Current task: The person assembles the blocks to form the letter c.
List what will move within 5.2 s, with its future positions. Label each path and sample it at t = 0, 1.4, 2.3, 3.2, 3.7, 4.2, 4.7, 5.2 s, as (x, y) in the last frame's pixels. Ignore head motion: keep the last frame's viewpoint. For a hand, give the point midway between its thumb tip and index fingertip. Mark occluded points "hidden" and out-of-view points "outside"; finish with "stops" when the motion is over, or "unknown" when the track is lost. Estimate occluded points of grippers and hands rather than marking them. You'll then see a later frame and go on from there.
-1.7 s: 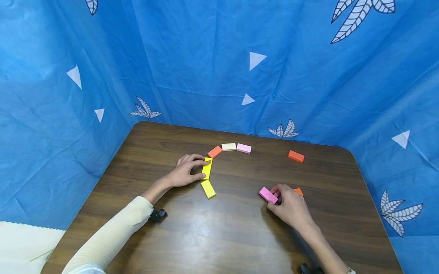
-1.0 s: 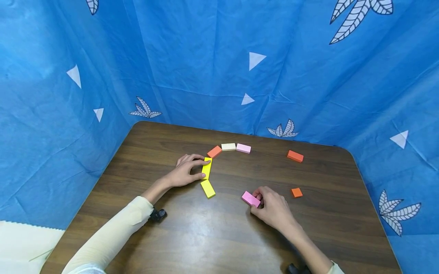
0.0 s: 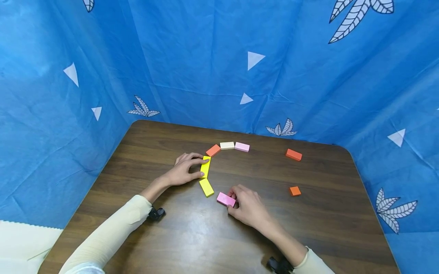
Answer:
red-orange rectangular block: (294, 155) (294, 155) (294, 155) (294, 155) (293, 155) (293, 155) (292, 156) (288, 162)
right hand: (229, 205) (221, 205) (253, 180) (296, 158) (300, 158) (300, 158) (300, 159) (295, 165)

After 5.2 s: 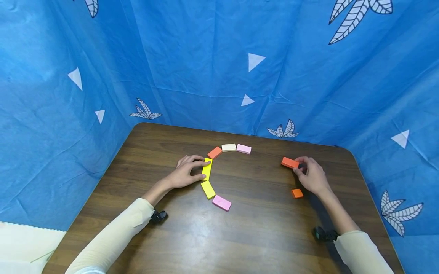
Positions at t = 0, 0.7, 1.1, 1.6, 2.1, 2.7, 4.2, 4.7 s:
red-orange rectangular block: (290, 163) (278, 175) (272, 180) (264, 190) (257, 197) (248, 203) (241, 207) (241, 207)
right hand: (297, 167) (283, 178) (277, 185) (270, 194) (262, 201) (253, 207) (249, 209) (285, 189)

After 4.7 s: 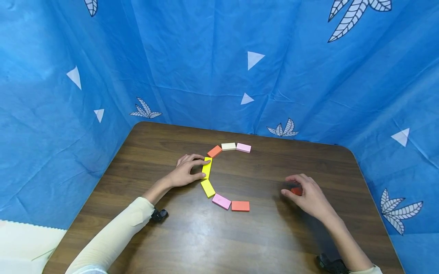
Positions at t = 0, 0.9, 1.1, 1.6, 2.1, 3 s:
small orange square block: (296, 191) (297, 191) (297, 191) (290, 191) (277, 196) (261, 201)
right hand: (285, 187) (297, 194) (297, 193) (290, 194) (276, 198) (258, 204)

